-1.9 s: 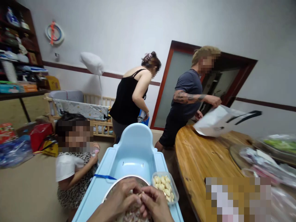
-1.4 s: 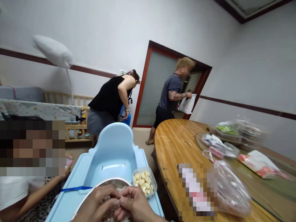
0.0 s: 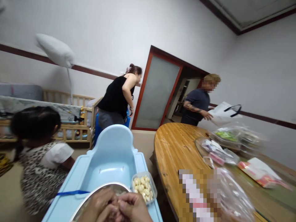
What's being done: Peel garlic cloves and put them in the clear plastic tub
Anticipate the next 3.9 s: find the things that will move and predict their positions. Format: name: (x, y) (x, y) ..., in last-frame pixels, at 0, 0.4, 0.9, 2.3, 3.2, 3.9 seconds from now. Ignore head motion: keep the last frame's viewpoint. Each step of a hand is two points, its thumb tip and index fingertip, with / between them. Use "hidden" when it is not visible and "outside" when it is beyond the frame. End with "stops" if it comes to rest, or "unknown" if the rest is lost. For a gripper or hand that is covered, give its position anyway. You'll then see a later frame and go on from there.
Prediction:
garlic clove: hidden (118, 204) (117, 207) (118, 208) (118, 211) (119, 205)
left hand: (115, 201)/(113, 210) (110, 204)/(115, 203) (106, 211)/(116, 206) (110, 202)/(115, 208) (115, 205)/(118, 209) (110, 204)/(116, 204)
right hand: (120, 205)/(118, 202) (117, 206)/(119, 200) (116, 218)/(120, 208) (113, 221)/(121, 208) outside/(121, 214) (119, 206)/(120, 197)

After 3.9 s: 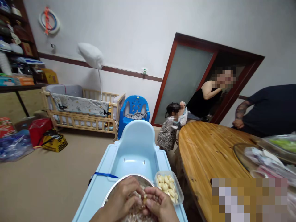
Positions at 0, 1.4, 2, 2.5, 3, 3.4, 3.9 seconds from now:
left hand: (136, 196)/(142, 198) (144, 198)/(138, 204) (142, 201)/(141, 202) (136, 196)/(139, 204) (139, 200)/(140, 205) (138, 195)/(142, 196) (139, 196)/(144, 198)

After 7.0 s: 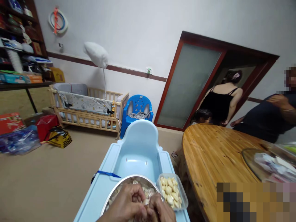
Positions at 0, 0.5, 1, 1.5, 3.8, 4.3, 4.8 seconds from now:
garlic clove: (145, 204) (141, 185) (145, 197) (146, 202) (147, 199) (147, 201) (145, 195)
left hand: (142, 212)/(143, 203) (142, 188)/(143, 188) (144, 196)/(150, 193) (147, 203)/(152, 206) (149, 196)/(148, 204) (149, 196)/(146, 207) (145, 191)/(146, 197)

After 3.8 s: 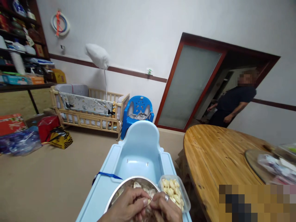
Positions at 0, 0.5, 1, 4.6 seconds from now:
left hand: (152, 198)/(150, 206) (151, 198)/(148, 210) (147, 193)/(148, 200) (143, 195)/(145, 191)

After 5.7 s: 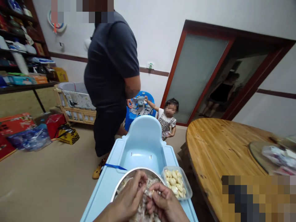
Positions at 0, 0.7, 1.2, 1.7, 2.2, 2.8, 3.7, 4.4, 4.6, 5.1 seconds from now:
garlic clove: (150, 194) (151, 191) (155, 188) (155, 187) (153, 185) (148, 195) (149, 194) (151, 187) (151, 189) (148, 192)
left hand: (143, 185)/(147, 183) (143, 186)/(146, 182) (139, 181)/(141, 181) (139, 183)/(145, 182) (139, 179)/(145, 179) (140, 191)/(147, 192) (139, 194)/(149, 190) (143, 194)/(150, 190) (142, 191)/(150, 188) (140, 190)/(148, 186)
right hand: (151, 191)/(150, 191) (148, 193)/(147, 187) (152, 191)/(153, 181) (152, 189)/(152, 183) (151, 188)/(153, 182) (147, 197)/(145, 191) unknown

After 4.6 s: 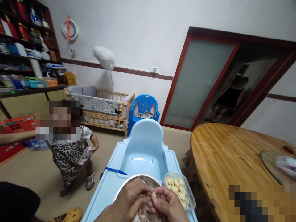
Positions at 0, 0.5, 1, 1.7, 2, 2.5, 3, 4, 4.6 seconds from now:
garlic clove: (154, 196) (150, 199) (150, 200) (149, 208) (149, 206) (155, 193) (152, 201) (151, 197) (150, 203)
left hand: (144, 197)/(152, 194) (143, 196)/(151, 192) (143, 196)/(152, 194) (144, 200)/(155, 198) (151, 210)/(159, 194) (145, 197)/(155, 192) (148, 198)/(150, 202) (145, 195)/(148, 202) (143, 197)/(144, 207)
right hand: (152, 199)/(154, 194) (149, 201)/(149, 200) (149, 206)/(148, 197) (145, 216)/(149, 209) (147, 213)/(148, 205) (155, 192)/(153, 186) (153, 197)/(153, 199) (151, 198)/(150, 194) (149, 206)/(151, 201)

